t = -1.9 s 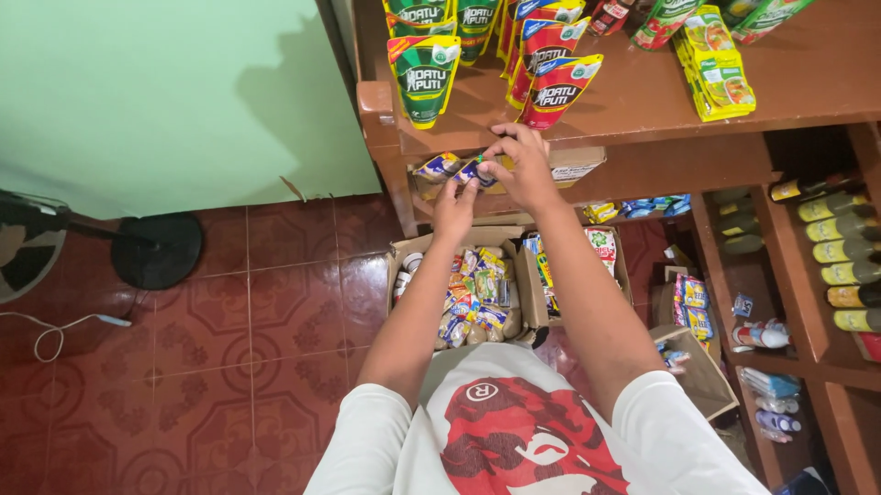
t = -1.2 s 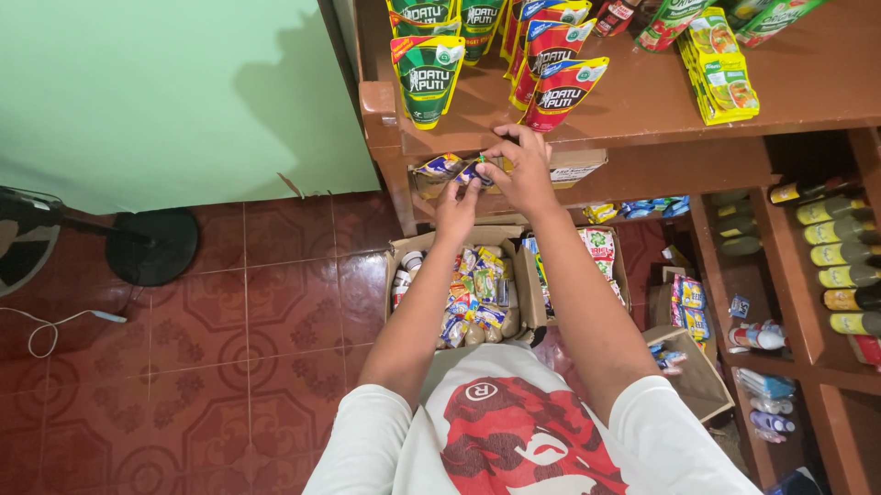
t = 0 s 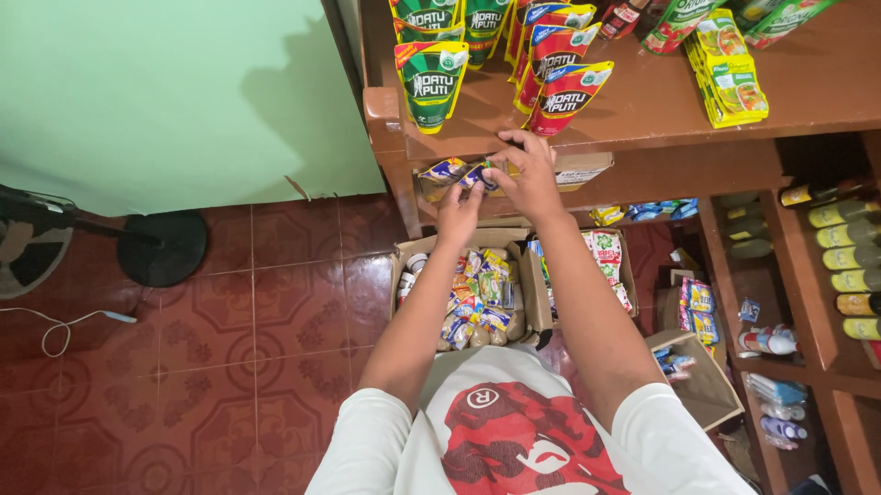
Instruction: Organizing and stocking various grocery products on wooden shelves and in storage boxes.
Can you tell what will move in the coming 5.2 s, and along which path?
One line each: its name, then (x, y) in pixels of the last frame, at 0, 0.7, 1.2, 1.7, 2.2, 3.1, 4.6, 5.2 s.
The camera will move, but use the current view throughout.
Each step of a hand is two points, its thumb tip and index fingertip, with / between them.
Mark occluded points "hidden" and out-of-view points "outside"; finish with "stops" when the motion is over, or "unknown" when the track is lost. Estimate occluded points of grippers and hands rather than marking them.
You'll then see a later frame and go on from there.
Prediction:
left hand: (481, 185)/(479, 184) (479, 185)/(477, 186) (479, 185)/(477, 187) (477, 185)/(476, 186) (479, 184)/(477, 183) (476, 184)/(474, 185) (486, 182)/(479, 147) (482, 183)/(474, 147)

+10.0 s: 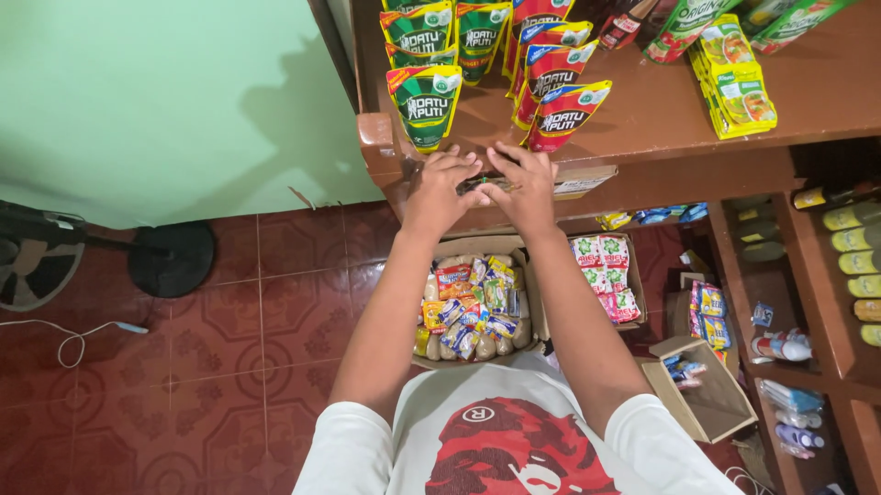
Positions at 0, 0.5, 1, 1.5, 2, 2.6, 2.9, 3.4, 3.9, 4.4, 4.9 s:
left hand: (486, 203)/(479, 164) (486, 197)/(477, 166) (486, 199)/(477, 167) (486, 193)/(479, 164) (486, 195)/(478, 165) (484, 205)/(477, 171) (475, 198)/(477, 170) (471, 195)/(473, 178) (465, 191)/(471, 178) (464, 196)/(472, 177) (456, 197)/(472, 178)
right hand: (479, 190)/(489, 155) (480, 188)/(485, 156) (479, 190)/(484, 157) (480, 188)/(486, 155) (480, 186)/(485, 155) (481, 196)/(489, 162) (489, 207)/(502, 196) (480, 195)/(478, 204) stops

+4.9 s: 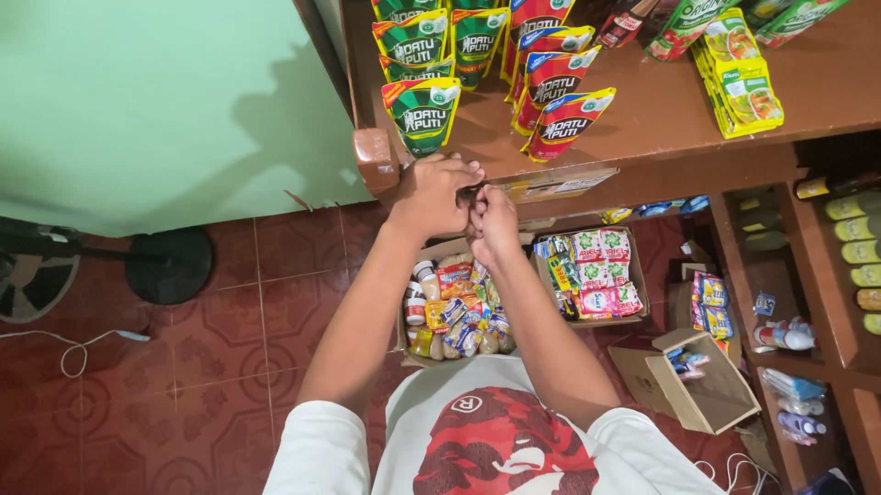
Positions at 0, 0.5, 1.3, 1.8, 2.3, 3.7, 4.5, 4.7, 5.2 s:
purple, white and yellow sachet: (469, 194) (468, 195) (465, 200) (465, 201) (460, 204) (473, 193) (490, 191) (493, 166) (493, 166)
left hand: (464, 195)/(480, 176) (469, 192)/(479, 175) (464, 200)/(479, 185) (456, 208)/(478, 186) (456, 209)/(476, 188) (475, 196)/(483, 178) (475, 202)/(477, 175) (462, 227)/(453, 218) (493, 235)/(484, 217)
right hand: (489, 188)/(481, 198) (483, 187)/(478, 197) (482, 194)/(476, 203) (483, 190)/(474, 199) (479, 192)/(479, 197) (498, 189)/(488, 204) (517, 205)/(516, 220) (520, 236)/(522, 243) (522, 220)/(533, 191)

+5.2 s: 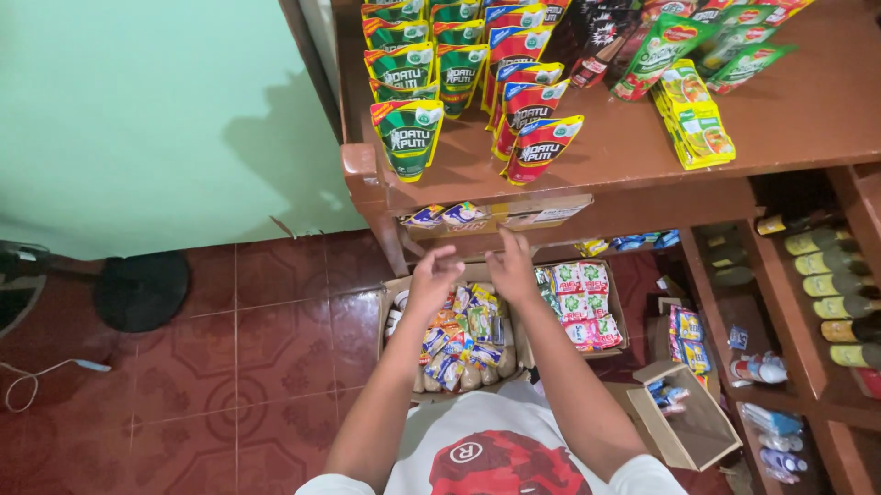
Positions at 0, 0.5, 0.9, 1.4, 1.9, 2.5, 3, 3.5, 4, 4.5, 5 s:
purple, white and yellow sachet: hidden hidden hidden hidden hidden (474, 313) (487, 313) (522, 305) (637, 314) (727, 315) (784, 302)
left hand: (462, 267)/(453, 249) (421, 306)/(426, 317) (433, 322)/(429, 311) (475, 328)/(474, 325) (477, 336)/(476, 329) (461, 335)/(464, 331) (488, 326)/(481, 302) (520, 316)/(519, 306) (615, 304)/(608, 307) (705, 299)/(700, 301) (774, 281)/(767, 282)
right hand: (489, 253)/(499, 225) (532, 318)/(524, 313) (571, 316)/(564, 313) (536, 340)/(532, 339) (503, 330)/(499, 329) (488, 314)/(488, 299) (489, 315)/(485, 318) (537, 301)/(536, 290) (662, 312)/(649, 310) (747, 323)/(733, 320) (801, 324)/(786, 317)

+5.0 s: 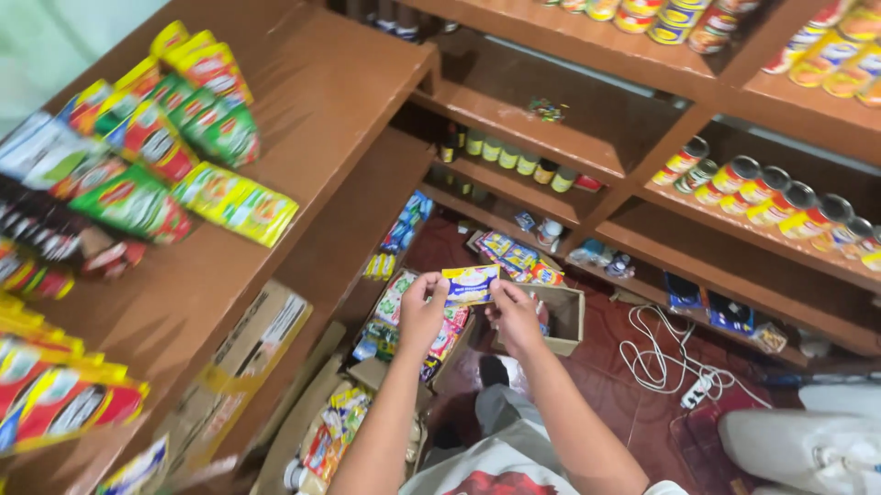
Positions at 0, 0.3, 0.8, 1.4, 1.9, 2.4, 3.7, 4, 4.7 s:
purple, white and yellow sachet: (469, 285) (495, 241) (529, 166) (523, 138) (529, 138) (555, 118) (576, 135) (549, 152) (430, 245)
small green pushpin: hidden hidden hidden hidden hidden (565, 109) (568, 130) (539, 147) hidden
left hand: (447, 281)/(447, 281) (477, 227)/(480, 230) (514, 150)/(511, 152) (509, 123)/(507, 123) (515, 125)/(513, 126) (564, 100)/(559, 97) (567, 120)/(573, 115) (548, 135)/(546, 134) (424, 240)/(422, 236)
right hand: (496, 283)/(487, 285) (523, 246)/(517, 250) (552, 156)/(549, 156) (539, 115)/(541, 120) (553, 114)/(551, 111) (573, 111)/(590, 103) (577, 124)/(598, 123) (550, 148)/(555, 144) (430, 239)/(429, 245)

